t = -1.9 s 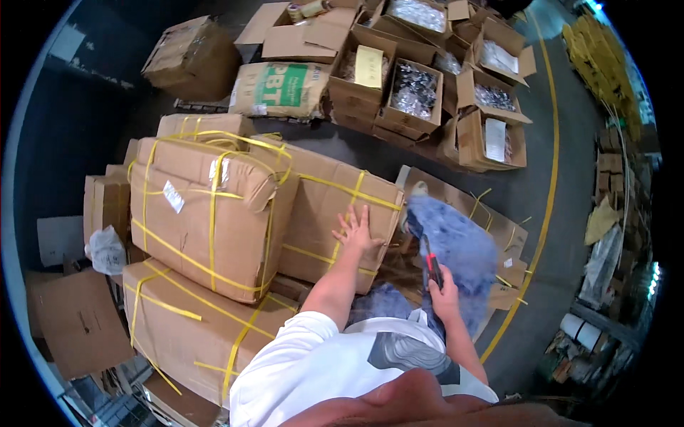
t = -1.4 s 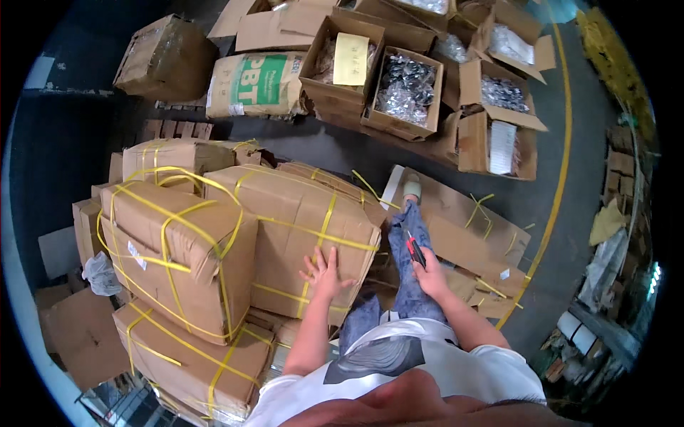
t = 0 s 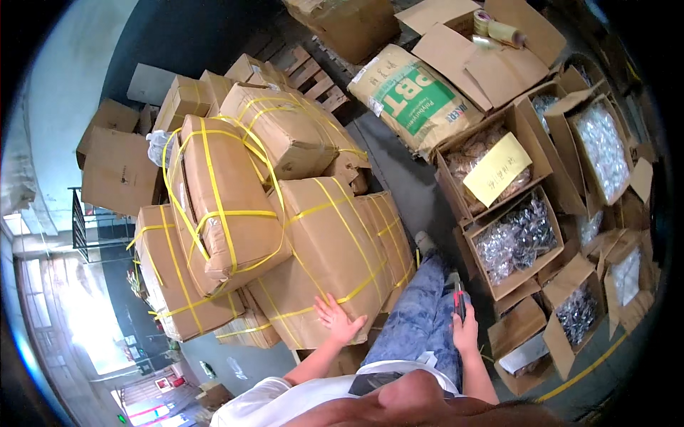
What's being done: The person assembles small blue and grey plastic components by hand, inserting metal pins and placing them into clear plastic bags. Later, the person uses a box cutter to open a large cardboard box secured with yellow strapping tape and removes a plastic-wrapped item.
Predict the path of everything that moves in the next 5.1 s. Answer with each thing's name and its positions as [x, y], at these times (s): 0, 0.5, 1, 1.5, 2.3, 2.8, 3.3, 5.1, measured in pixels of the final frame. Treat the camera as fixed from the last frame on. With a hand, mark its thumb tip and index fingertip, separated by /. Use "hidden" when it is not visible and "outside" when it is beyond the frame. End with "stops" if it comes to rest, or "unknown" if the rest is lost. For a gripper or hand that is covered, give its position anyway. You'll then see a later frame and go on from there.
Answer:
red and black box cutter: [460, 303] [431, 236] [432, 225] [418, 204] [414, 219] [407, 219] [406, 223] [428, 232]
yellow-strapped cardboard box with torn flap: [342, 149] [342, 149] [342, 149] [342, 149] [340, 142] [331, 146] [334, 139] [330, 130]
left hand: [367, 318]/[325, 297] [388, 256]/[376, 240] [374, 191]/[355, 181] [359, 167]/[361, 170] [362, 166]/[363, 157] [337, 132]/[334, 132] [356, 166]/[353, 167] [377, 153]/[381, 147]
right hand: [456, 316]/[464, 302] [433, 250]/[437, 240] [433, 233]/[437, 226] [418, 212]/[421, 207] [413, 225]/[418, 219] [408, 227]/[413, 220] [408, 230]/[413, 221] [424, 235]/[430, 228]

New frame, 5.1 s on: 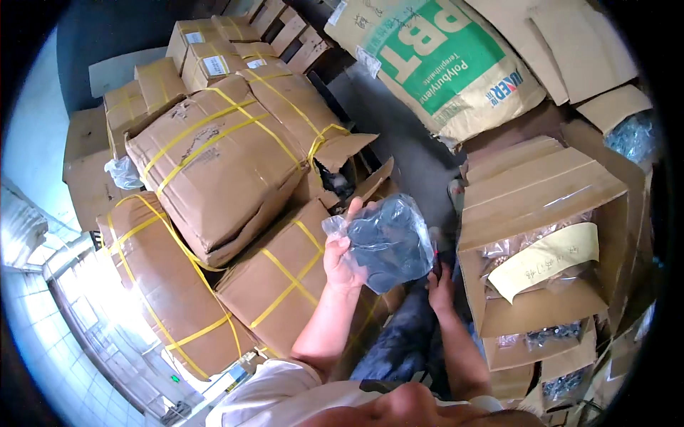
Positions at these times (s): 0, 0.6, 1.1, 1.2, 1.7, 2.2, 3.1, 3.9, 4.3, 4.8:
red and black box cutter: [436, 267] [424, 270] [426, 259] [433, 258] [447, 282] [315, 347] [321, 361] hidden hidden [330, 371]
dark grey item in clear plastic wrap: [387, 243] [354, 259] hidden hidden hidden hidden hidden hidden hidden hidden
left hand: [343, 240]/[359, 202] [332, 169]/[351, 137] unknown
right hand: [430, 273]/[441, 260] [421, 283]/[430, 269] [428, 277]/[437, 264] [432, 275]/[441, 262] [430, 286]/[447, 290] [328, 363]/[332, 356] [330, 363]/[324, 360] [365, 398]/[364, 395] [364, 396]/[363, 391] [336, 374]/[336, 370]

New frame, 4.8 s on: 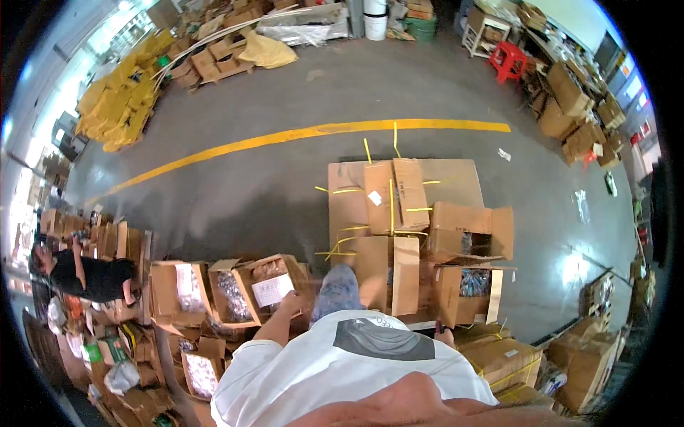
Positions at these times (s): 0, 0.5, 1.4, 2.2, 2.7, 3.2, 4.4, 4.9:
red and black box cutter: [439, 328] [455, 210] hidden [556, 188] [579, 191] [594, 141] [603, 143] [622, 145]
left hand: [295, 300]/[290, 297] [272, 166]/[268, 165] [453, 108]/[453, 103] [461, 104]/[455, 101] [590, 145]/[590, 147] [595, 142]/[594, 144] [605, 148]/[603, 145] [622, 146]/[620, 145]
right hand: [432, 328]/[436, 323] [456, 226]/[461, 226] [492, 229]/[492, 228] [554, 189]/[555, 194] [576, 188]/[577, 192] [598, 153]/[600, 150] [624, 171]/[623, 172] [622, 185]/[621, 187]

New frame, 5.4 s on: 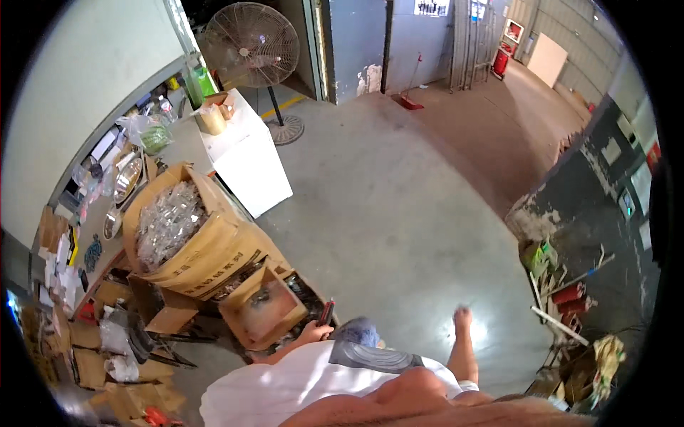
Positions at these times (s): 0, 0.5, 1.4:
red and black box cutter: [325, 314] [336, 181] [309, 74]
left hand: [323, 330]/[319, 331] [346, 189]/[343, 193] [314, 70]/[316, 74]
right hand: [447, 308]/[447, 305] [415, 225]/[417, 230] [339, 71]/[338, 73]

